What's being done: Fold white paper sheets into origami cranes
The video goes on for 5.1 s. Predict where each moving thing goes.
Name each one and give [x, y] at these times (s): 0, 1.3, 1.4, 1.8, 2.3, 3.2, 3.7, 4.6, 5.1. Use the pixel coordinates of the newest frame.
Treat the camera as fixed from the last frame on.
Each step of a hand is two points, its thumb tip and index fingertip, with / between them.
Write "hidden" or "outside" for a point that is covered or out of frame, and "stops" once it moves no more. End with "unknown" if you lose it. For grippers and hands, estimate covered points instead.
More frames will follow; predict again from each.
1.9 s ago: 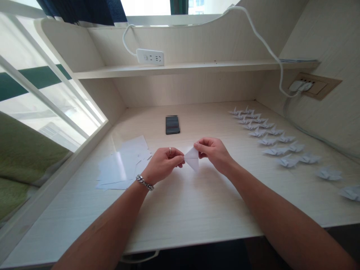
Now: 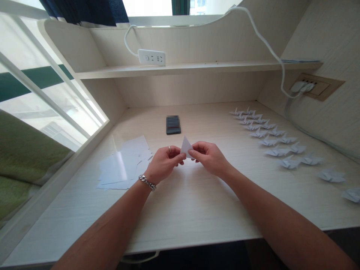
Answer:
left hand: [188, 155]/[185, 158] [187, 153]/[185, 156] [187, 152]/[185, 155] [185, 148]/[184, 144] [183, 147]/[182, 140] [184, 149]/[181, 139] stops

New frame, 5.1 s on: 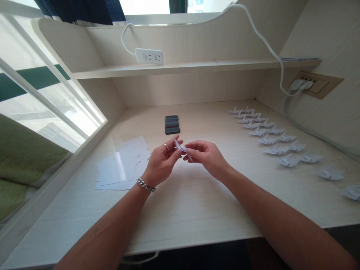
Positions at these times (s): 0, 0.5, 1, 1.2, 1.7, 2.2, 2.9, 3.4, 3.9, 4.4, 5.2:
left hand: [183, 150]/[180, 136] [181, 149]/[178, 133] [186, 153]/[183, 136] [186, 152]/[184, 137] [184, 150]/[176, 144] [184, 149]/[182, 150] [181, 147]/[177, 143] [180, 146]/[179, 142] [181, 152]/[179, 140] [182, 153]/[178, 147] [180, 152]/[182, 140]
right hand: [185, 149]/[184, 149] [186, 151]/[182, 149] [184, 151]/[188, 146] [184, 152]/[187, 146] [183, 154]/[188, 145] [184, 154]/[187, 145] [182, 155]/[184, 147] [181, 158]/[183, 149] [182, 154]/[182, 149] [187, 155]/[183, 144] [190, 152]/[184, 140]

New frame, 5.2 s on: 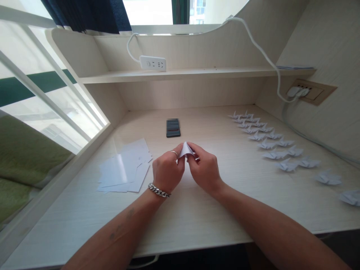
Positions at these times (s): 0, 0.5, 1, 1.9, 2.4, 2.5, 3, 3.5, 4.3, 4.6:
folded white origami paper: [186, 150] [194, 155] [194, 158] [187, 151] [187, 153] stops
left hand: [181, 155]/[183, 144] [186, 150]/[186, 147] [191, 154]/[188, 154] [191, 155]/[186, 146] [190, 154]/[184, 147] [190, 155]/[185, 148] [188, 155]/[186, 148] [187, 155]/[188, 148] [189, 156]/[185, 149] [188, 155]/[185, 149]
right hand: [191, 155]/[186, 144] [191, 155]/[186, 148] [188, 157]/[188, 159] [190, 150]/[190, 142] [189, 151]/[190, 146] stops

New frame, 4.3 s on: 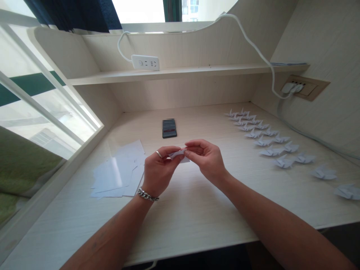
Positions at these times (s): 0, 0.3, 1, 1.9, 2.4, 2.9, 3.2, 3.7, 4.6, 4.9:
folded white origami paper: [181, 155] [180, 156] [183, 157] [187, 155] [188, 155] [188, 152] [187, 155] [185, 159] [181, 153] [181, 153]
left hand: [184, 157]/[180, 150] [184, 157]/[180, 150] [186, 156]/[181, 151] [190, 158]/[187, 169] [188, 155]/[184, 172] [188, 154]/[185, 164] [188, 157]/[183, 164] [185, 153]/[180, 160] [184, 156]/[181, 160] [185, 156]/[183, 158]
right hand: [184, 153]/[186, 146] [183, 155]/[186, 146] [187, 149]/[190, 143] [188, 148]/[192, 143] [187, 148]/[191, 144] [190, 145]/[195, 142] [188, 148]/[191, 143] [185, 151]/[188, 146] [181, 163]/[183, 148] [182, 159]/[185, 147]

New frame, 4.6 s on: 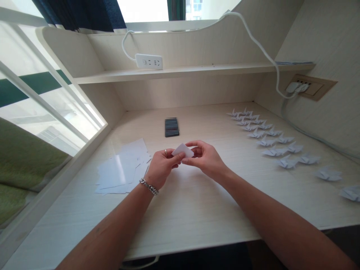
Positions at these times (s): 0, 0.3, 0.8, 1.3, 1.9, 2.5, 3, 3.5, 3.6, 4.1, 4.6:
folded white origami paper: [183, 151] [183, 151] [183, 150] [185, 151] [185, 150] [185, 151] [183, 151] [184, 154] [183, 154] [183, 159] [185, 159]
left hand: [187, 154]/[183, 158] [188, 154]/[185, 156] [188, 152]/[186, 156] [190, 152]/[187, 159] [188, 150]/[185, 149] [190, 157]/[185, 152] [188, 157]/[183, 155] [188, 156]/[183, 159] [188, 154]/[182, 157] [186, 155]/[184, 155] [177, 147]/[174, 150]
right hand: [183, 161]/[185, 146] [184, 157]/[188, 146] [188, 148]/[193, 140] [192, 144]/[198, 140] [188, 146]/[190, 153] [188, 146]/[190, 151] [186, 151]/[188, 150] [187, 148]/[188, 151] [187, 147]/[186, 151] [187, 153]/[186, 155] [190, 152]/[189, 155]

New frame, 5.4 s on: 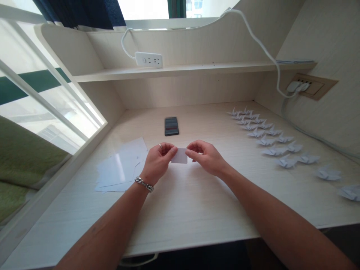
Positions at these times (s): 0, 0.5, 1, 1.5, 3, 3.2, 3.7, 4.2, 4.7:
folded white origami paper: [179, 155] [184, 159] [185, 162] [177, 153] [184, 155] [184, 158] [184, 157] [184, 147] [187, 155]
left hand: [179, 148]/[176, 151] [186, 154]/[183, 156] [186, 155]/[184, 156] [175, 145]/[171, 147] [185, 154]/[183, 153] [184, 153]/[181, 154] [184, 154]/[181, 155] [185, 155]/[179, 147] [183, 155]/[180, 148]
right hand: [188, 151]/[188, 152] [187, 153]/[185, 154] [188, 154]/[185, 156] [190, 155]/[188, 157] [185, 155]/[186, 154] [186, 157]/[186, 156] [187, 155]/[184, 154] [190, 153]/[183, 154] [186, 153]/[187, 139]

